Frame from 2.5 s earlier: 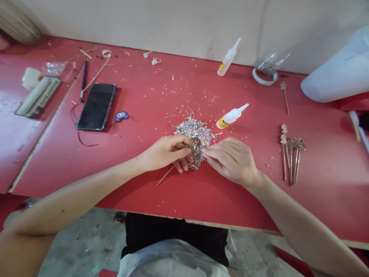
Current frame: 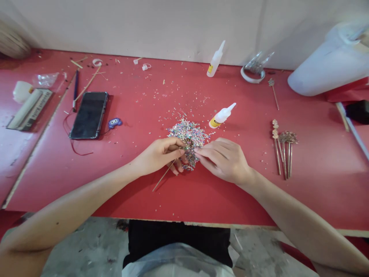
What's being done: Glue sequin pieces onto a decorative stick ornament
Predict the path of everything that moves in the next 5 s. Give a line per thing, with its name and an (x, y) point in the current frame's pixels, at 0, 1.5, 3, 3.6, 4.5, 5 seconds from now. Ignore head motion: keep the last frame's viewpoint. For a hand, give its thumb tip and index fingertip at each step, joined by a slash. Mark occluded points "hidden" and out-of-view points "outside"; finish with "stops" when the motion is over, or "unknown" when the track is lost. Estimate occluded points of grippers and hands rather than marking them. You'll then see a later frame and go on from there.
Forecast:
metal tweezers: (204, 155) (203, 155) (206, 147) (211, 142) (206, 146) (206, 146)
white glue bottle with yellow label: (221, 116) (221, 116) (221, 116) (221, 116) (223, 116) (227, 128)
right hand: (199, 155)/(197, 155) (199, 154)/(197, 154) (198, 148)/(200, 152) (205, 144)/(205, 144) (215, 126)/(218, 118) (231, 128)/(229, 125)

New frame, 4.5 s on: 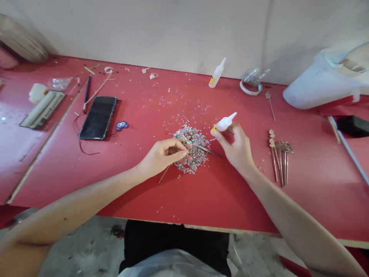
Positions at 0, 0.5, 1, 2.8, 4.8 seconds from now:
white glue bottle with yellow label: (223, 124) (227, 134) (219, 129) hidden (213, 140)
right hand: (216, 133)/(219, 126) (232, 135)/(229, 132) (220, 128)/(219, 124) unknown

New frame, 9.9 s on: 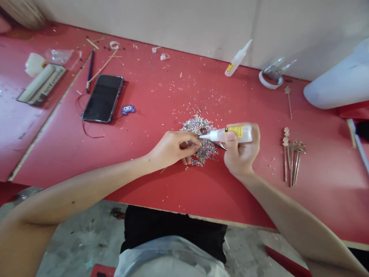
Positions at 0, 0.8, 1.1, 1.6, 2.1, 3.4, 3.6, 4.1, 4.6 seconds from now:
white glue bottle with yellow label: (229, 135) (230, 135) (230, 136) (231, 135) (232, 136) (237, 116) (239, 121) stops
left hand: (199, 148)/(199, 149) (199, 148)/(199, 149) (199, 148)/(199, 149) (198, 148)/(200, 149) (198, 148)/(200, 149) (199, 142)/(195, 143) stops
right hand: (227, 132)/(231, 129) (227, 133)/(230, 130) (228, 132)/(231, 129) (228, 132)/(230, 129) (232, 133)/(231, 129) (231, 120)/(241, 110) (228, 122)/(240, 109) (223, 146)/(218, 138) (218, 145)/(216, 142)

